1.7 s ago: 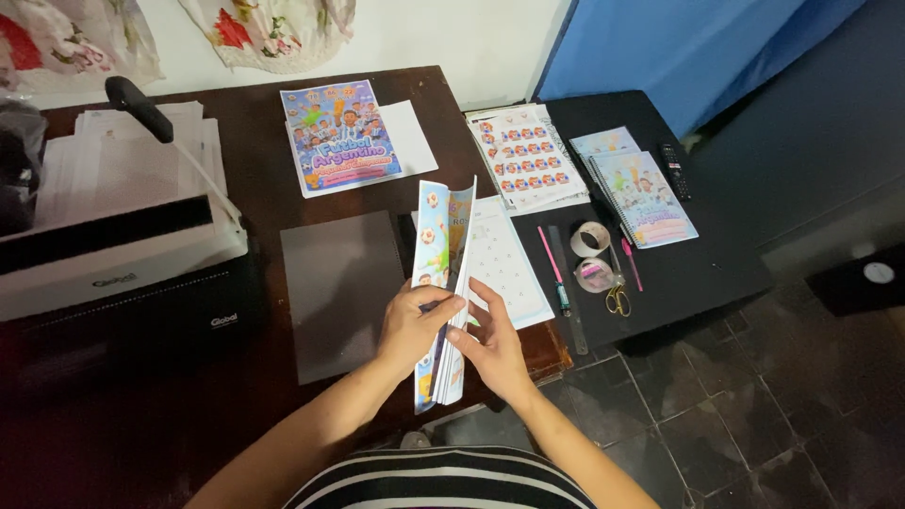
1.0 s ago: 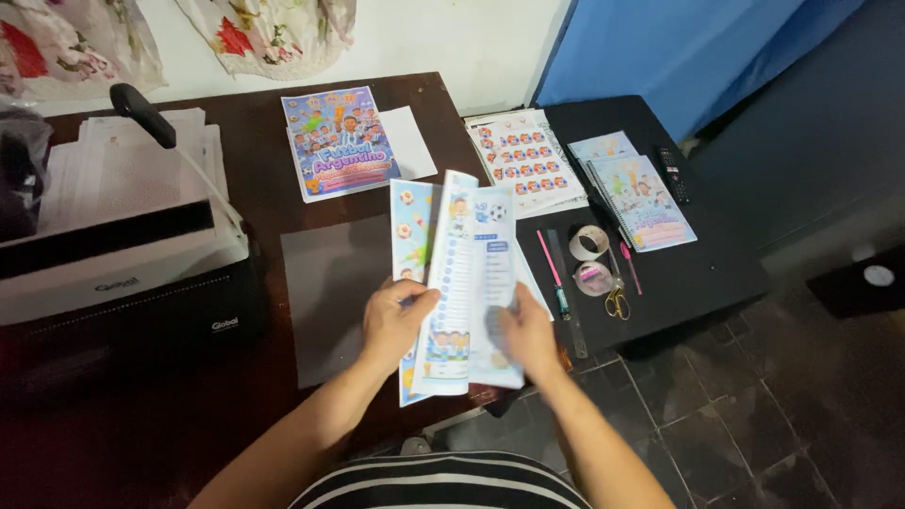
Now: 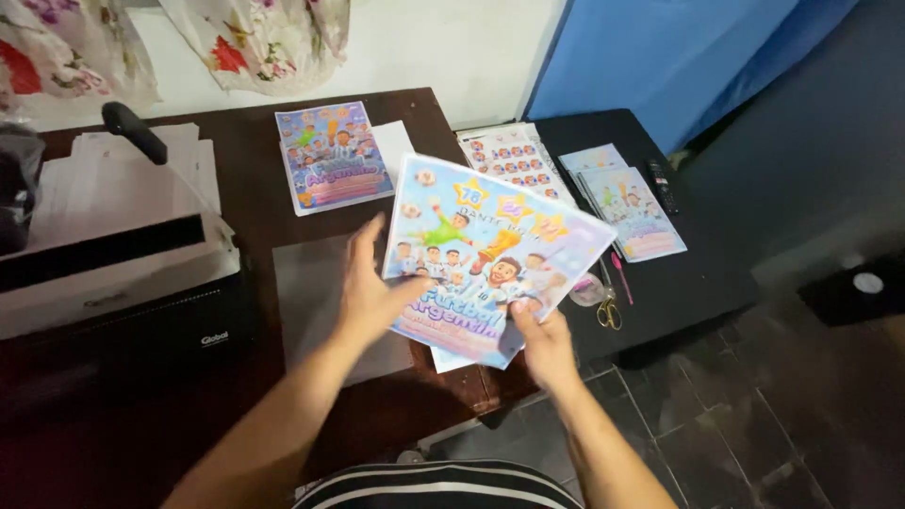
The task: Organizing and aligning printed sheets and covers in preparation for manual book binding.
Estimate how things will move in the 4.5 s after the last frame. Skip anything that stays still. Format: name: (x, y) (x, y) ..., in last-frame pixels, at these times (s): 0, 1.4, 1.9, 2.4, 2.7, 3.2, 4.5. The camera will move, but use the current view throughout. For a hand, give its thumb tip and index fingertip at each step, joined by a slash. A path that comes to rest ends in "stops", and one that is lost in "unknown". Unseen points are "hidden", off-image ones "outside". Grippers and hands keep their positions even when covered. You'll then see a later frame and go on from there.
Fútbol Argentino cover with first pages: (484, 262) (478, 286) (498, 293) (406, 301) (287, 340) (207, 338) (199, 317)
left hand: (425, 284)/(406, 244) (409, 281)/(408, 269) (441, 293)/(437, 282) (339, 314)/(321, 288) (218, 363)/(187, 337) (145, 361)/(117, 337) (124, 338)/(116, 319)
right hand: (515, 307)/(504, 305) (554, 295)/(555, 284) (538, 322)/(539, 310) (467, 317)/(468, 308) (363, 339)/(370, 319) (283, 325)/(294, 298) (279, 300)/(286, 283)

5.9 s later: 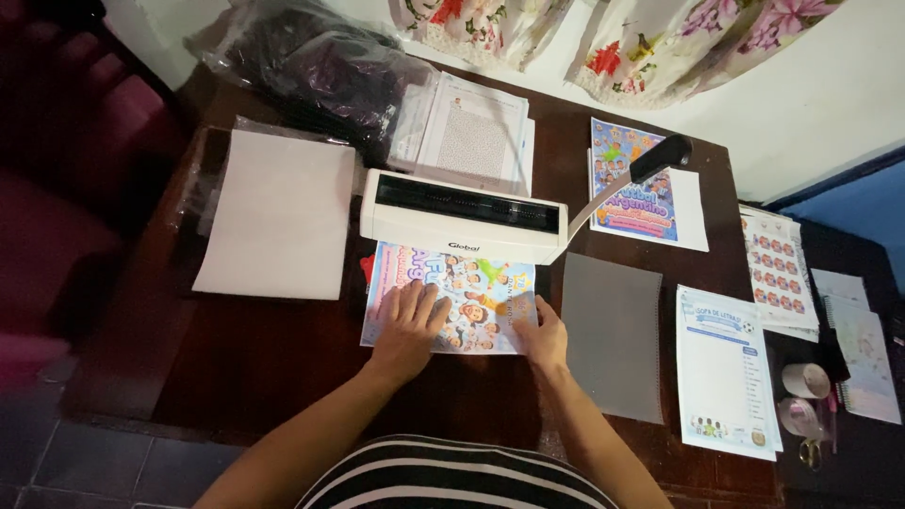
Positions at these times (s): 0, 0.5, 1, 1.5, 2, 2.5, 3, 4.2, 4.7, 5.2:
Fútbol Argentino cover with first pages: (451, 298) (456, 296) (458, 298) (458, 300) (456, 300) (454, 300) (451, 302) (447, 301) (567, 340) (597, 332)
left hand: (433, 329)/(444, 301) (390, 356)/(371, 303) (394, 350)/(377, 303) (406, 354)/(395, 292) (426, 354)/(423, 284) (455, 348)/(470, 296) (450, 357)/(463, 296) (426, 340)/(458, 297) (496, 359)/(501, 345) (568, 334)/(565, 320)
right hand: (518, 322)/(534, 299) (522, 314)/(531, 294) (531, 315)/(542, 290) (532, 314)/(542, 289) (529, 313)/(539, 289) (526, 313)/(536, 289) (684, 123)/(669, 118) (624, 200)/(687, 166) (696, 452)/(708, 426) (748, 497)/(755, 477)

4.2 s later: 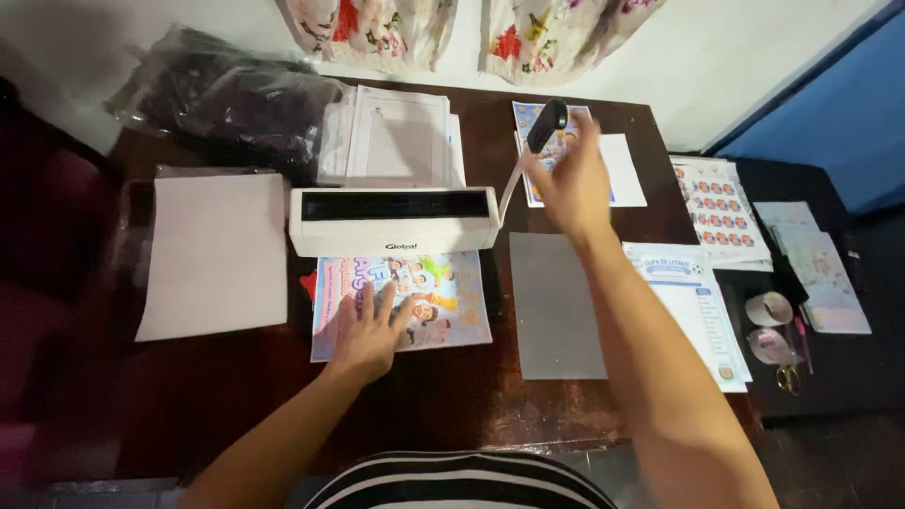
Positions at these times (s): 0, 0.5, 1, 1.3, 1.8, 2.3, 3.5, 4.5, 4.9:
Fútbol Argentino cover with first pages: (400, 301) (519, 311) (565, 301) (559, 310) (585, 315) stops
page batch with blue Sopa de Letras sheet: (693, 311) (693, 311) (693, 311) (693, 311) (693, 311) (693, 311) (690, 326) (557, 265) (489, 264)
left hand: (388, 343)/(410, 295) (443, 344)/(447, 330) (529, 309)/(524, 296) (525, 314)/(516, 303) (615, 379)/(622, 352) (632, 394)/(645, 375) (629, 400)/(644, 373) (510, 268)/(501, 249) (453, 255)/(446, 236)
right hand: (528, 167)/(575, 122) (659, 392)/(668, 365) (720, 423)/(725, 404) (730, 395)/(739, 383) (697, 367)/(735, 362) (697, 365)/(738, 362) (716, 370)/(727, 368) (590, 288)/(589, 269) (542, 252)/(559, 195)

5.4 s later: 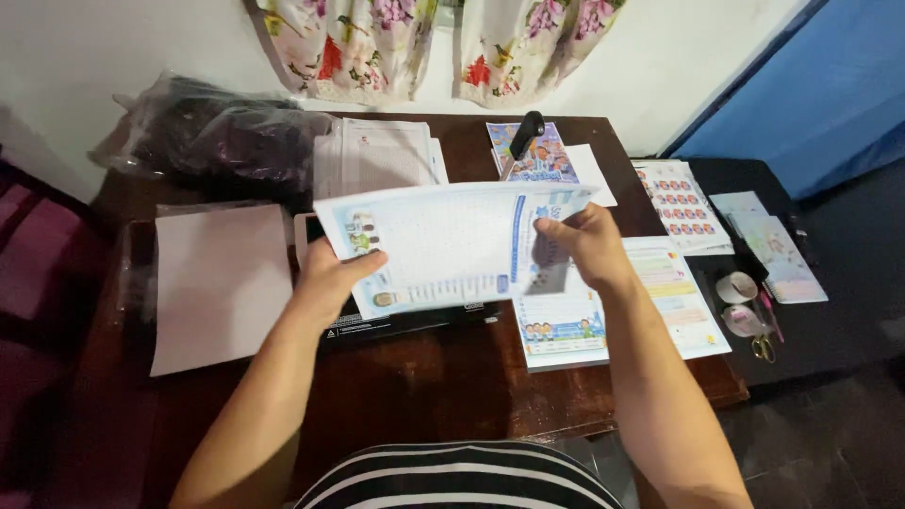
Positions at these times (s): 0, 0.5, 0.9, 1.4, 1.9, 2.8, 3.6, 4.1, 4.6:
page batch with blue Sopa de Letras sheet: (452, 247) (450, 269) (441, 273) (440, 328) (430, 309) (411, 311) (407, 315) (405, 322) (406, 323)
binding machine lever with black grip: (525, 139) (525, 139) (525, 139) (525, 139) (525, 139) (525, 139) (522, 161) (528, 332) (531, 188)
left hand: (381, 255)/(376, 234) (396, 281)/(387, 274) (389, 297)/(380, 283) (392, 350)/(358, 320) (381, 329)/(350, 302) (409, 350)/(411, 317) stops
right hand: (539, 225)/(536, 214) (500, 274)/(497, 264) (497, 289)/(495, 285) (503, 321)/(514, 297) (491, 303)/(500, 280) (471, 312)/(477, 291) (533, 130)/(512, 152) (527, 353)/(522, 347) (510, 334)/(522, 320)

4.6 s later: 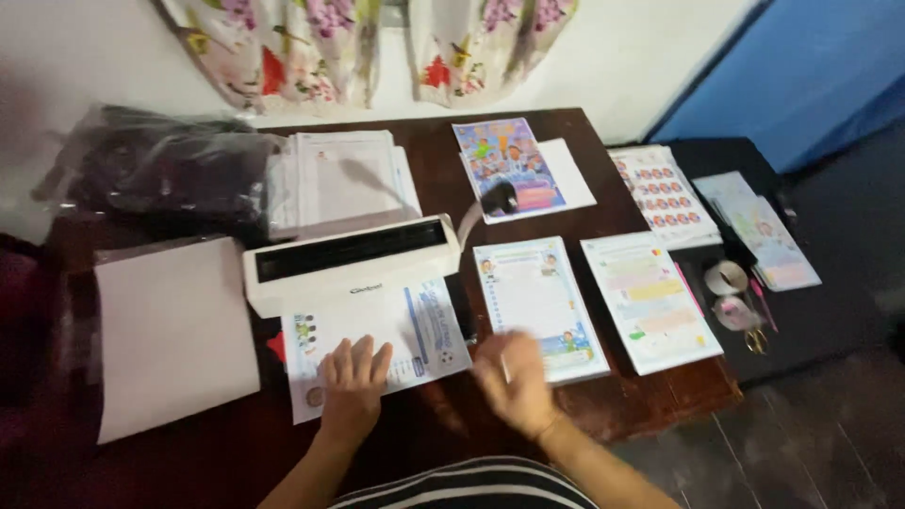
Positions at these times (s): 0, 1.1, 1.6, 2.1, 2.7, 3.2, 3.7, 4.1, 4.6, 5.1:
page batch with blue Sopa de Letras sheet: (375, 348) (497, 336) (559, 309) (558, 312) (540, 312) stops
page batch with pastel text boxes: (649, 301) (649, 301) (649, 301) (649, 301) (649, 301) (659, 296) (685, 288) (664, 234) (452, 280) (423, 312)
binding machine lever with black grip: (499, 199) (486, 159) stops
left hand: (377, 375)/(383, 344) (427, 377)/(429, 367) (498, 325)/(491, 316) (497, 325)/(464, 296) (607, 370)/(608, 336) (620, 379)/(626, 345) (627, 357)/(617, 326) (579, 294)/(568, 280) (376, 298)/(365, 287) (366, 343)/(351, 326)
right hand: (482, 361)/(496, 344) (579, 360)/(572, 344) (590, 351)/(591, 342) (578, 345)/(582, 333) (664, 319)/(692, 311) (667, 319)/(686, 318) (694, 315)/(699, 311) (627, 313)/(635, 292) (514, 281)/(509, 271) (495, 325)/(501, 307)

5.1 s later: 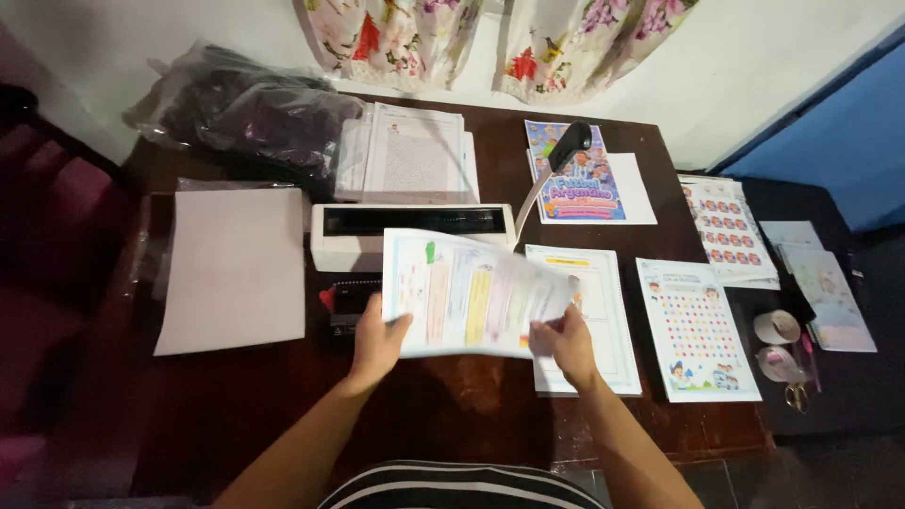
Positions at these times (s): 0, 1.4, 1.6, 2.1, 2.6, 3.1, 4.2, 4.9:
page batch with pastel text boxes: (474, 296) (426, 318) (427, 315) (425, 316) (427, 320) (425, 320) (578, 291) (578, 329)
binding machine lever with black grip: (567, 150) (567, 150) (567, 150) (577, 151) (566, 361) (585, 192) (557, 161) (557, 161)
left hand: (409, 316)/(396, 297) (421, 344)/(428, 317) (423, 341)/(431, 314) (423, 355)/(432, 312) (422, 347)/(431, 318) (420, 353)/(427, 315) (552, 310)/(543, 296) (553, 344)/(544, 303)
right hand: (536, 324)/(543, 308) (494, 324)/(504, 302) (503, 310)/(517, 291) (569, 137)/(586, 143) (554, 348)/(566, 314) (571, 189)/(581, 166) (747, 398)/(755, 391) (696, 371)/(737, 367)

